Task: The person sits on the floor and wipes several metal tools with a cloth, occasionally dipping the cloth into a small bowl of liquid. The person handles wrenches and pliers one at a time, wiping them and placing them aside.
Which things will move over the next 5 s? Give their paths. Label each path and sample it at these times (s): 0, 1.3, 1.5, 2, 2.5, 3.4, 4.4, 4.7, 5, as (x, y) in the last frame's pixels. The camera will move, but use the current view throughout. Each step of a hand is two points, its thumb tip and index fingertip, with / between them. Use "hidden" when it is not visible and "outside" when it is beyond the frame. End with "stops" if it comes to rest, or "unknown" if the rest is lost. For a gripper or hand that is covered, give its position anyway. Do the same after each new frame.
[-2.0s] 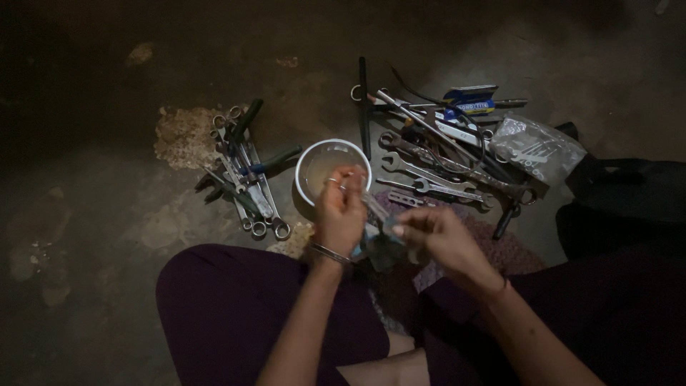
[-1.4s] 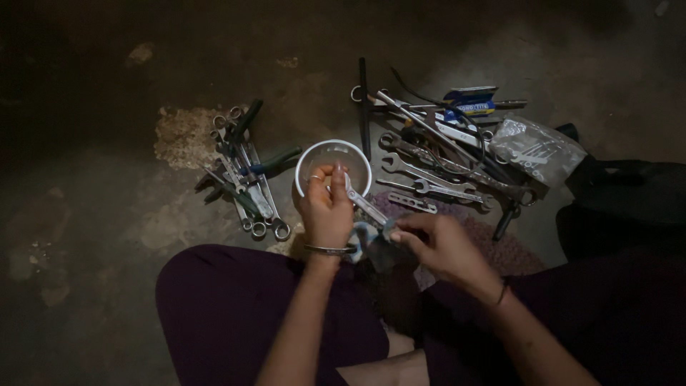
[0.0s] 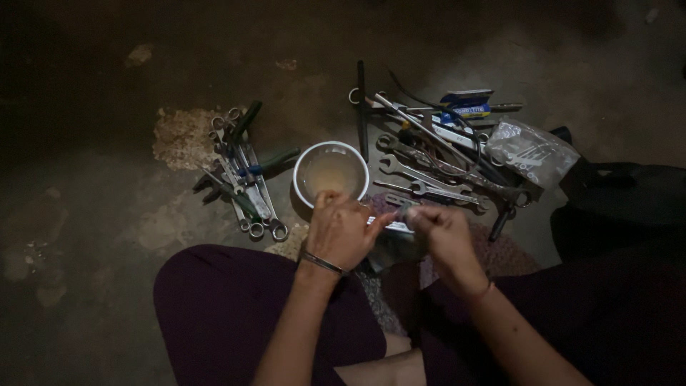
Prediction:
large silver open-ended wrench: (384, 223) (379, 219) (376, 219) (383, 223) (377, 224) (398, 218) (389, 212) (399, 218) (400, 219)
blue and white striped cloth: (394, 242) (392, 242) (393, 242) (397, 243) (390, 242) (417, 231) (408, 233) (419, 232) (418, 233)
left hand: (391, 217)/(367, 226) (379, 217)/(357, 213) (378, 220)/(356, 216) (387, 218)/(364, 214) (375, 207)/(348, 215) (408, 220)/(380, 234) (398, 213)/(372, 223) (408, 221)/(381, 234) (409, 218)/(384, 228)
right hand: (414, 215)/(405, 212) (412, 218)/(404, 214) (410, 217)/(405, 218) (411, 216)/(406, 216) (397, 214)/(391, 218) (434, 196)/(425, 203) (426, 207)/(428, 198) (434, 201)/(448, 187) (434, 200)/(446, 187)

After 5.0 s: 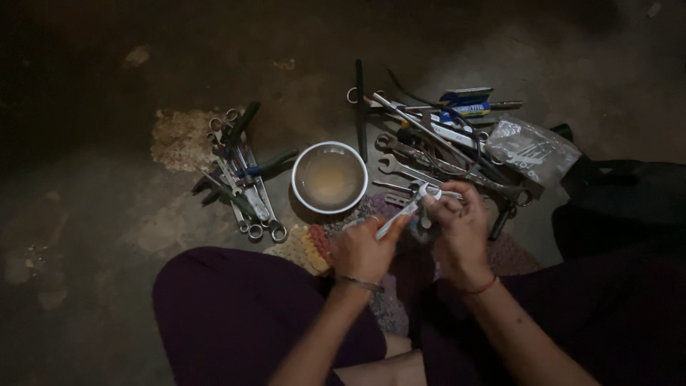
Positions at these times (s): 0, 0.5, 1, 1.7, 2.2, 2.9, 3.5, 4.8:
large silver open-ended wrench: (398, 219) (392, 214) (399, 217) (415, 214) (417, 213) (389, 234) (362, 219) (378, 215)
blue and white striped cloth: (416, 233) (415, 236) (422, 222) (420, 229) (426, 225) (402, 227) (378, 235) (394, 232)
left hand: (406, 218)/(382, 228) (400, 216)/(374, 220) (404, 220)/(387, 226) (419, 218)/(403, 223) (424, 219)/(397, 233) (395, 243)/(376, 233) (378, 223)/(346, 220) (388, 219)/(358, 223)
right hand: (432, 200)/(444, 186) (430, 205)/(438, 191) (442, 197)/(441, 189) (440, 202)/(436, 206) (451, 201)/(449, 207) (423, 225)/(411, 217) (397, 225)/(388, 200) (410, 217)/(418, 204)

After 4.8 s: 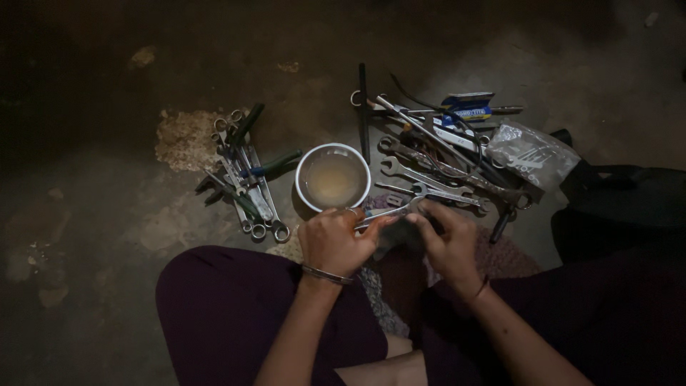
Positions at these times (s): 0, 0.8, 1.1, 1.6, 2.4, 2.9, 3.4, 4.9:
large silver open-ended wrench: (381, 216) (372, 216) (374, 217) (378, 222) (393, 210) (413, 217) (412, 215) (405, 223)
blue and white striped cloth: (397, 233) (400, 240) (403, 235) (406, 239) (411, 231) (394, 223) (393, 214) (388, 215)
left hand: (390, 219)/(361, 222) (378, 222)/(354, 219) (380, 226)/(354, 220) (387, 231)/(361, 222) (397, 215)/(376, 218) (418, 219)/(404, 229) (411, 222)/(398, 231) (385, 213)/(403, 259)
right hand: (412, 218)/(420, 205) (444, 191)/(421, 208) (425, 217)/(419, 216) (421, 220)/(416, 219) (423, 201)/(413, 205) (434, 189)/(426, 213) (425, 197)/(420, 194) (417, 197)/(409, 202)

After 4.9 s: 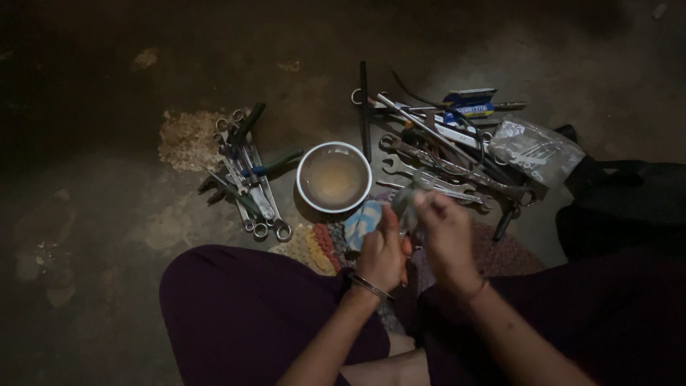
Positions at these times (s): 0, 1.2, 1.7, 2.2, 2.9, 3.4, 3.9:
large silver open-ended wrench: (405, 222) (386, 202) (376, 200) (392, 209) (244, 175) (248, 168) (248, 164)
blue and white striped cloth: (388, 214) (387, 229) (387, 226) (414, 222) (385, 232) stops
left hand: (385, 212)/(404, 258) (390, 181)/(382, 198) (347, 188)/(342, 193) (365, 218)/(370, 228) (256, 193)/(263, 197) (251, 183)/(262, 190) (261, 189)/(239, 194)
right hand: (417, 196)/(409, 201) (394, 220)/(391, 225) (429, 200)/(420, 210) (457, 185)/(443, 187) (409, 207)/(399, 211) (405, 213)/(393, 215) (403, 212)/(394, 216)

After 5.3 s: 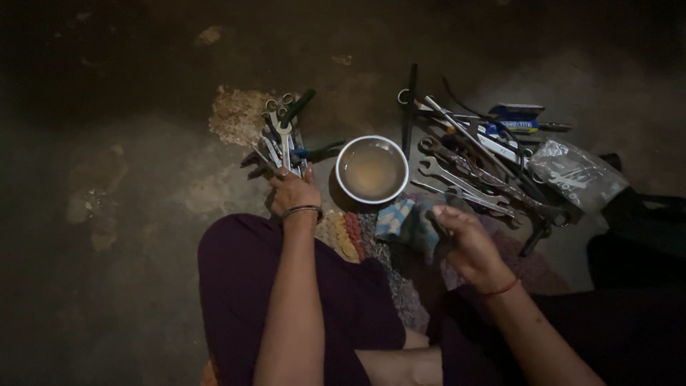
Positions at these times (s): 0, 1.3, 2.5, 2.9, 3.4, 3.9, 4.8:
blue and white striped cloth: (413, 225) (471, 256) (434, 241) (410, 239) (403, 243) (408, 234) (407, 244)
small silver open-ended wrench: (481, 203) (495, 204) (396, 159) (352, 153) (342, 150) stops
left hand: (308, 166)/(275, 170) (476, 202)/(481, 197) (375, 176)/(378, 174) (349, 169)/(350, 172) stops
right hand: (439, 212)/(431, 211) (515, 241)/(517, 241) (456, 223)/(442, 212) (390, 194)/(383, 169) (366, 182)/(365, 173) (380, 173)/(377, 167) (373, 175)/(370, 170)

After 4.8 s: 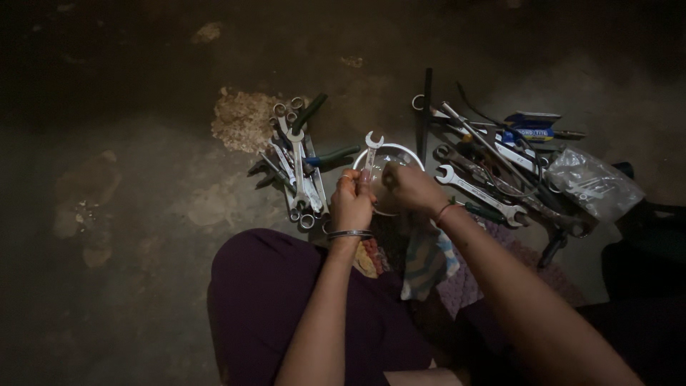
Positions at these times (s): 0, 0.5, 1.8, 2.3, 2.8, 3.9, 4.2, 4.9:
blue and white striped cloth: (427, 255) (425, 258) (424, 259) (424, 259) (432, 241) (475, 273) (478, 274) (472, 272)
small silver open-ended wrench: (370, 163) (370, 163) (370, 167) (371, 168) (395, 174) (454, 226) (463, 233) (458, 234)
left hand: (367, 175)/(366, 180) (367, 171)/(367, 181) (367, 174)/(367, 183) (366, 176)/(366, 184) (394, 186)/(393, 188) (469, 242)/(462, 239) (475, 249)/(470, 246) (457, 244)/(457, 239)
right hand: (391, 184)/(388, 179) (375, 196)/(385, 175) (367, 183)/(384, 201) (376, 188)/(386, 183) (466, 224)/(455, 211) (512, 251)/(503, 219) (514, 259)/(504, 223) (499, 239)/(481, 236)

